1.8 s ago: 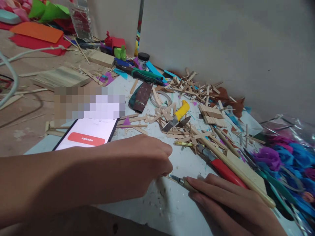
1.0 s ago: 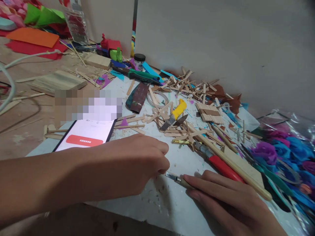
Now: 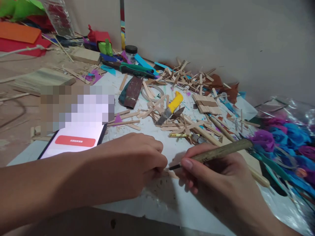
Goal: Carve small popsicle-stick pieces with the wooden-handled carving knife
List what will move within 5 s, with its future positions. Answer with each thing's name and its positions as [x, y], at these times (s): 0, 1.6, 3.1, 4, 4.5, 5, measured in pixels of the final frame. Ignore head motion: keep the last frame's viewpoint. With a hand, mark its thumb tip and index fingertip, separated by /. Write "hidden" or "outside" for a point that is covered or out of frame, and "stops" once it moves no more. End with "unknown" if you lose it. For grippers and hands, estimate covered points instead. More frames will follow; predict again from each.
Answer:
wooden-handled carving knife: [213, 155] [226, 183] [217, 179] [222, 167] [221, 164] [246, 169]
left hand: [150, 168]/[152, 182] [138, 181]/[144, 195] unknown
right hand: [178, 159]/[183, 165] [179, 170]/[182, 187] [175, 169]/[182, 187] [175, 165]/[180, 178] [176, 163]/[183, 174] [197, 151]/[200, 157]

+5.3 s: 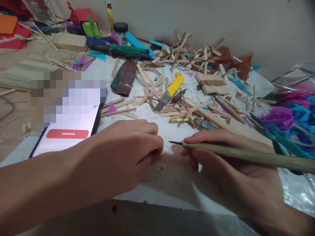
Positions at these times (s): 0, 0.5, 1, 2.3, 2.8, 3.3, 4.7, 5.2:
wooden-handled carving knife: [239, 153] [228, 166] [223, 183] [235, 170] [230, 165] [229, 165] [228, 169] [231, 158]
left hand: [148, 148]/[152, 165] [146, 153]/[149, 165] [149, 157]/[143, 170] unknown
right hand: [184, 147]/[184, 144] [182, 158]/[181, 161] [184, 162]/[174, 169] [180, 154]/[184, 174] [184, 154]/[184, 168] [183, 153]/[182, 169] [180, 157]/[196, 187] [188, 149]/[186, 160]

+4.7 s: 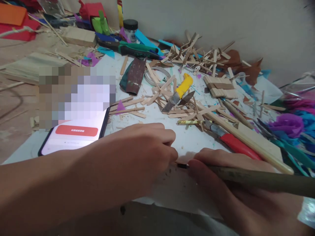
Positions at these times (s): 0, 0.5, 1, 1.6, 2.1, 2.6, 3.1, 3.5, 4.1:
wooden-handled carving knife: [246, 177] [250, 166] [243, 169] [246, 167] [255, 162] hidden hidden hidden hidden
popsicle stick: [180, 161] [177, 161] [177, 161] [177, 161] [177, 162] [175, 192] [172, 234] [168, 233] outside
left hand: [151, 161]/[157, 174] [159, 153]/[162, 164] [159, 159]/[163, 169] [158, 160]/[160, 169] [160, 157]/[157, 173] unknown
right hand: [192, 161]/[209, 193] [199, 153]/[199, 165] [194, 158]/[195, 171] [188, 154]/[192, 174] [188, 150]/[190, 167] unknown

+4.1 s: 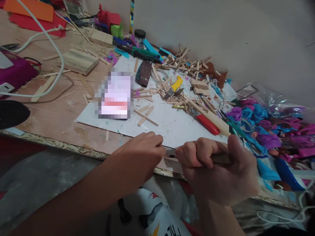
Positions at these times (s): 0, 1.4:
wooden-handled carving knife: [209, 157] [234, 153]
left hand: [146, 159]/[152, 167] [152, 157]/[155, 167]
right hand: [245, 128]/[219, 171] [267, 131]/[230, 165]

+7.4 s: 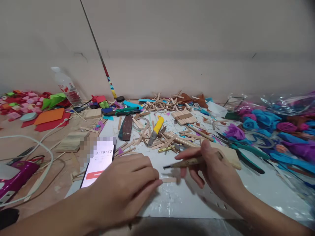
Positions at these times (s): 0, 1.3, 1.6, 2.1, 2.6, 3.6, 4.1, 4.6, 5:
wooden-handled carving knife: [192, 162] [185, 166] [183, 167] [184, 167] [182, 166] [179, 166] [181, 164] [188, 176] [185, 176]
popsicle stick: [167, 180] [160, 183] stops
left hand: [155, 190]/[153, 188] [146, 185]/[151, 197] [145, 190]/[151, 199] [144, 191]/[151, 199] [145, 195]/[149, 201] [145, 193]/[150, 202] [144, 194]/[149, 201] [147, 199]/[147, 203] unknown
right hand: [193, 140]/[174, 159] [165, 171]/[169, 172] [164, 165]/[170, 177] [166, 170]/[167, 182] [165, 169]/[165, 180] [161, 171]/[164, 184] [165, 167]/[168, 176] [173, 176]/[166, 183] [168, 181]/[163, 184]

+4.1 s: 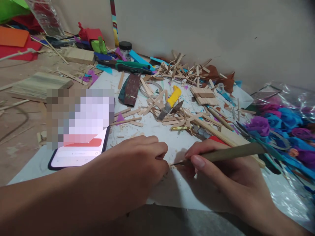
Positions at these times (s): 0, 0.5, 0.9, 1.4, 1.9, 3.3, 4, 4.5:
wooden-handled carving knife: [220, 155] [232, 175] [231, 175] [212, 162] [217, 160] [212, 156] [208, 163] [208, 163]
right hand: [188, 153]/[189, 163] [198, 166]/[188, 173] [191, 170]/[186, 176] [178, 172]/[182, 183] [184, 157]/[197, 183] unknown

